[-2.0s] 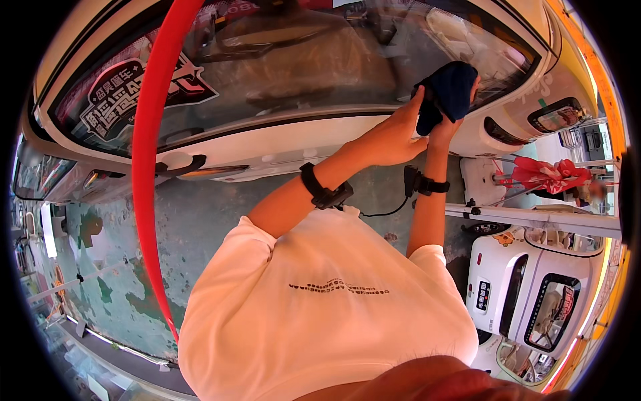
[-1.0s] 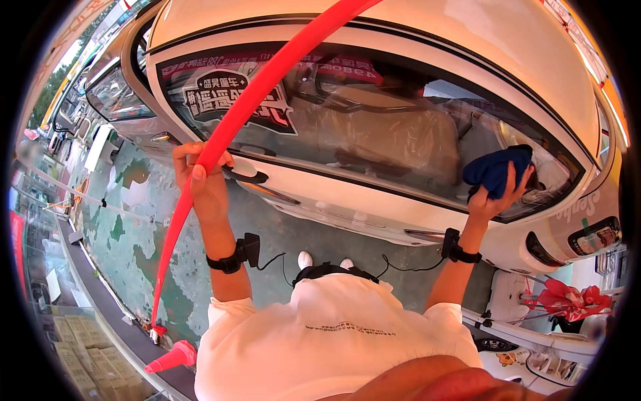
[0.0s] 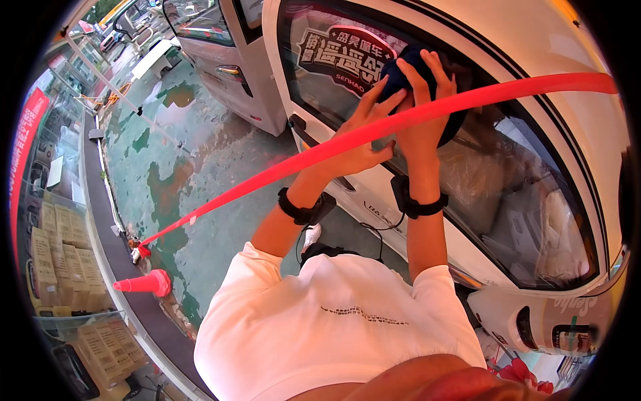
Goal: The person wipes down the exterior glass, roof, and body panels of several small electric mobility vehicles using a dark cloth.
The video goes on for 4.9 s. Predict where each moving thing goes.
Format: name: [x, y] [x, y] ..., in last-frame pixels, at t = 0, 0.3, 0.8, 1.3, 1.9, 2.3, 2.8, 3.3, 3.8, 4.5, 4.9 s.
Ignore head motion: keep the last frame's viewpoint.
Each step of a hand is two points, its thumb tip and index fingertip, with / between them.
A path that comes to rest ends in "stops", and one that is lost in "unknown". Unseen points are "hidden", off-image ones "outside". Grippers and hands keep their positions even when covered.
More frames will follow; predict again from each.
dark blue cleaning cloth: [421, 82] [390, 33] [288, 20] [312, 108] [454, 240] [442, 241] [349, 176] [414, 200] [491, 279] [435, 255] [397, 237]
left hand: [396, 145]/[402, 95] [390, 81]/[375, 19] [287, 37]/[258, 17] [328, 123]/[309, 99] [437, 250]/[436, 228] [431, 249]/[431, 260] [329, 183]/[352, 185] [400, 209]/[409, 210] [484, 286]/[480, 292] [424, 264]/[418, 259] [384, 236]/[381, 233]
right hand: [398, 84]/[399, 60] [379, 35]/[378, 12] [263, 34]/[262, 15] [298, 129]/[299, 120] [437, 240]/[441, 229] [426, 241]/[426, 240] [319, 182]/[330, 179] [399, 220]/[403, 213] [489, 288]/[489, 288] [438, 263]/[446, 260] [408, 244]/[413, 245]

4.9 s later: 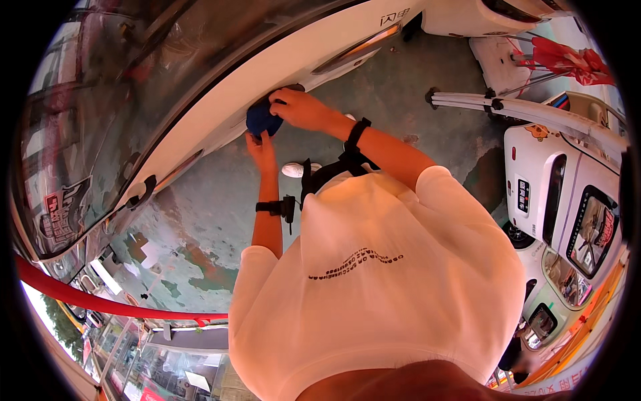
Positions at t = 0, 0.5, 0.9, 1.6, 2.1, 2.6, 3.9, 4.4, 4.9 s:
dark blue cleaning cloth: [266, 114] [353, 72] [380, 34] [208, 96] [161, 152] [143, 192] [145, 187] [162, 177] [147, 189]
left hand: [263, 125]/[261, 126] [379, 84]/[366, 79] [399, 53]/[386, 27] [219, 109]/[217, 104] [153, 164]/[158, 159] [138, 198]/[152, 188] [153, 189]/[142, 186] [166, 180]/[171, 168] [156, 196]/[154, 182]
right hand: [276, 109]/[278, 105] [367, 98]/[367, 90] [382, 54]/[377, 40] [241, 86]/[233, 75] [196, 159]/[168, 147] [163, 189]/[142, 183] [158, 187]/[144, 177] [173, 183]/[154, 178] [155, 193]/[140, 186]

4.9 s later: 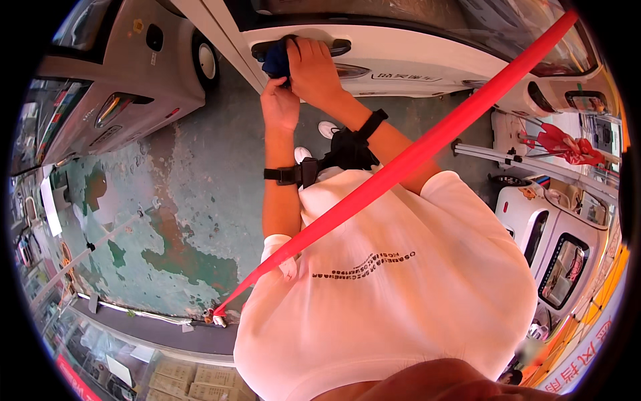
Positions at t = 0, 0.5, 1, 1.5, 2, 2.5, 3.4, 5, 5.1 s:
dark blue cleaning cloth: [280, 58] [293, 52] [315, 57] [297, 57] [286, 68] [366, 59] [311, 51] [293, 53] [291, 53]
left hand: [280, 76]/[286, 61] [285, 71]/[293, 59] [304, 70]/[310, 52] [297, 70]/[282, 52] [301, 57]/[277, 42] [325, 78]/[324, 53] [291, 63]/[300, 52] [283, 74]/[268, 55] [280, 72]/[263, 53]
right hand: [295, 68]/[293, 44] [288, 82]/[289, 49] [321, 88]/[319, 65] [333, 82]/[329, 63] [318, 107]/[330, 115] [383, 57]/[373, 47] [319, 51]/[322, 34] [296, 60]/[297, 48] [296, 61]/[297, 48]

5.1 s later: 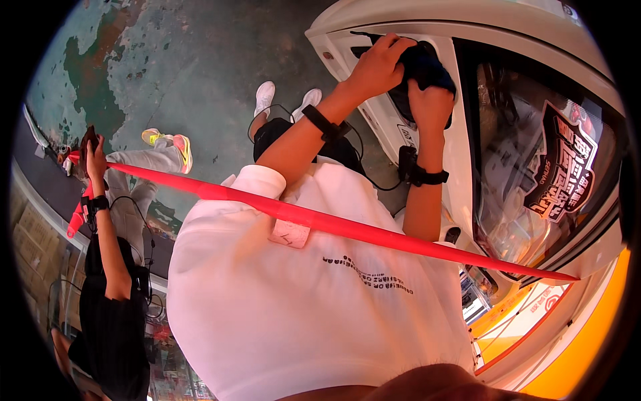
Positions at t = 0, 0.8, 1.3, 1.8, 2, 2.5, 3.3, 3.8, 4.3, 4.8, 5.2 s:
dark blue cleaning cloth: [421, 72] [421, 73] [407, 76] [420, 92] [415, 84] [414, 80] [405, 58] [402, 99] [401, 60] [416, 60] [425, 100]
left hand: [396, 66]/[415, 48] [395, 70]/[402, 58] [393, 52]/[381, 31] [393, 79]/[424, 56] [391, 61]/[417, 44] [397, 43]/[396, 30] [389, 36]/[390, 29] [384, 55]/[390, 50] [379, 21]/[385, 19] [425, 94]/[432, 51] [423, 132]/[434, 102]
right hand: [411, 78]/[423, 73] [412, 80]/[424, 82] [417, 98]/[425, 93] [416, 124]/[425, 117] [410, 111]/[417, 106] [404, 114]/[412, 115] [409, 87]/[419, 83] [412, 131]/[416, 121] [407, 89]/[416, 81] [413, 76]/[427, 67] [419, 106]/[434, 97]

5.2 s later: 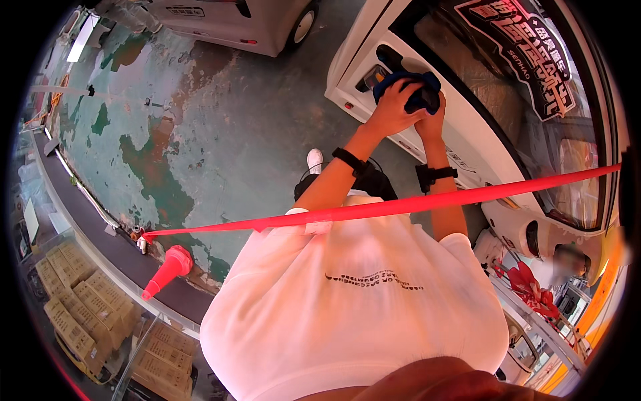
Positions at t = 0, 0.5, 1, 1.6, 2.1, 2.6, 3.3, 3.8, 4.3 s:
dark blue cleaning cloth: [413, 90] [390, 63] [384, 33] [451, 110] [436, 72] [500, 152] [443, 133] [492, 170] [486, 188]
left hand: [425, 115]/[418, 87] [386, 56]/[375, 53] [377, 25]/[376, 15] [468, 123]/[456, 91] [439, 62]/[416, 56] [482, 150]/[496, 142] [444, 127]/[443, 119] [491, 168]/[490, 172] [490, 185]/[486, 188]
right hand: [413, 99]/[420, 84] [392, 81]/[398, 73] [395, 65]/[400, 58] [468, 138]/[464, 139] [445, 120]/[454, 104] [492, 155]/[502, 146] [443, 165]/[445, 154] [488, 184]/[498, 177] [483, 198]/[495, 192]

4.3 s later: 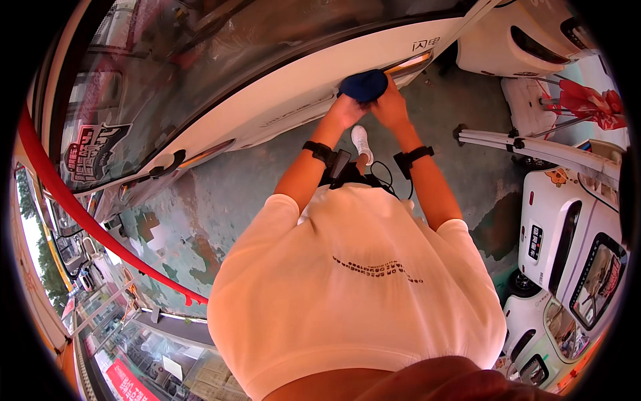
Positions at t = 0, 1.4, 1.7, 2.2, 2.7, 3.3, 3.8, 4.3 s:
dark blue cleaning cloth: [364, 86] [389, 83] [368, 96] [456, 23] [469, 13] [465, 23] outside outside
left hand: [361, 80]/[371, 82] [390, 104]/[393, 90] [366, 122]/[372, 101] [451, 51]/[457, 28] [450, 43]/[455, 27] [468, 61]/[466, 58] outside [480, 7]/[465, 20]
right hand: [373, 100]/[377, 76] [402, 90]/[399, 68] [373, 112]/[359, 89] [439, 40]/[469, 10] [483, 24]/outside [473, 24]/outside outside outside

